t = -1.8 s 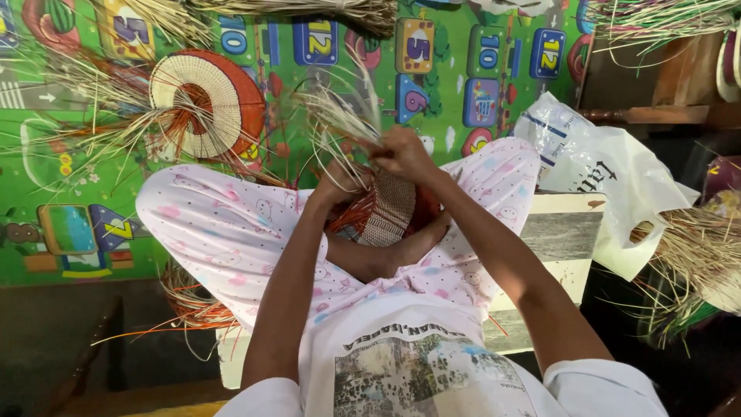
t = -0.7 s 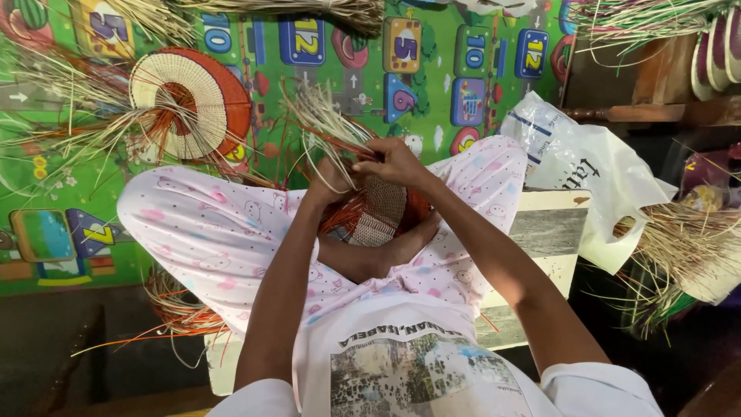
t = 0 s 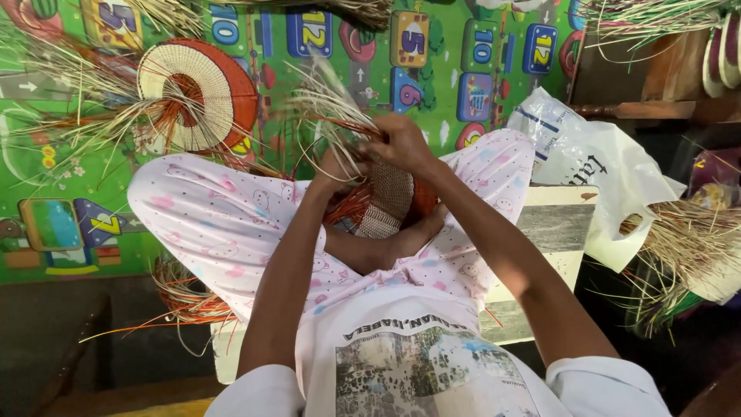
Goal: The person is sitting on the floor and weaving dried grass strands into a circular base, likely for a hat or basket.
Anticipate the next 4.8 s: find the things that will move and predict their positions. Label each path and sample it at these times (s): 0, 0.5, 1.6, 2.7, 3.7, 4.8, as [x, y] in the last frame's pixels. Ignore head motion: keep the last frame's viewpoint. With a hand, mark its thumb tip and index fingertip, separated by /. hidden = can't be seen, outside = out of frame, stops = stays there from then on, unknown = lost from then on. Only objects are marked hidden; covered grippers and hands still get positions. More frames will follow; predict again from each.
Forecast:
left hand: [379, 173]/[371, 167] [383, 167]/[374, 166] [373, 160]/[364, 162] [374, 185]/[373, 168] [386, 160]/[378, 151] [386, 159]/[384, 154]
right hand: [371, 146]/[381, 145] [370, 151]/[375, 148] [384, 163]/[389, 156] [379, 156]/[389, 154] [394, 148]/[397, 152] [395, 158]/[401, 153]

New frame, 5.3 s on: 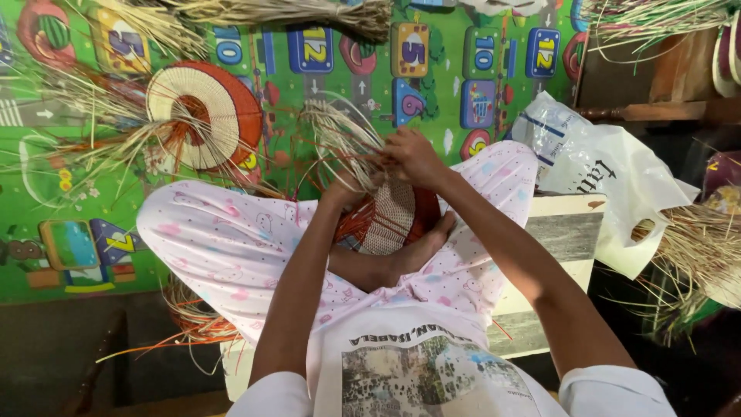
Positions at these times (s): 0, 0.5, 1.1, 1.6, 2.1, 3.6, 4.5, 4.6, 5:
left hand: [388, 179]/[383, 172] [360, 175]/[377, 172] [367, 182]/[385, 177] [374, 176]/[387, 170] [385, 178]/[393, 171] [400, 167]/[399, 167] [404, 165]/[401, 171] [403, 165]/[400, 170] [406, 164]/[395, 167]
right hand: [386, 165]/[391, 160] [393, 178]/[398, 175] [396, 160]/[397, 161] [392, 167]/[398, 164] [382, 152]/[391, 149] [393, 159]/[396, 152] [396, 163]/[401, 154] [391, 160]/[395, 153] [386, 149]/[396, 145]

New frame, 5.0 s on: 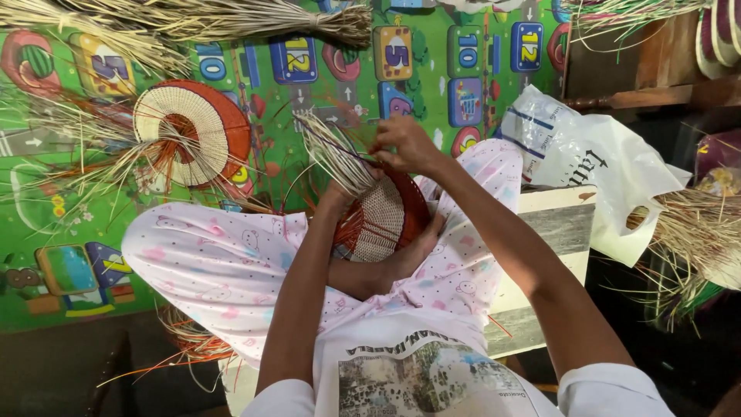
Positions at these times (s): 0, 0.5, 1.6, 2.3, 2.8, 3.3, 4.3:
left hand: [392, 169]/[382, 173] [379, 167]/[377, 173] [378, 169]/[374, 170] [297, 138]/[297, 145] [289, 99]/[294, 117] [212, 90]/[215, 90] [380, 155]/[375, 160]
right hand: [369, 157]/[379, 153] [380, 158]/[382, 154] [380, 155]/[381, 158] [400, 198]/[412, 189] [423, 191]/[424, 191] [488, 232]/[488, 232] unknown

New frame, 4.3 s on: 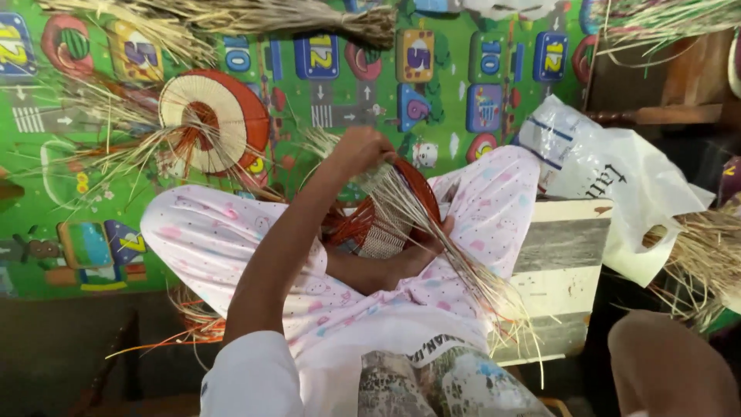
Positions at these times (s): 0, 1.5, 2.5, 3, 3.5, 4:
left hand: [394, 156]/[389, 160] [394, 150]/[389, 153] [395, 160]/[374, 164] [392, 147]/[384, 156] [388, 156]/[380, 144] [362, 205]/[364, 227]

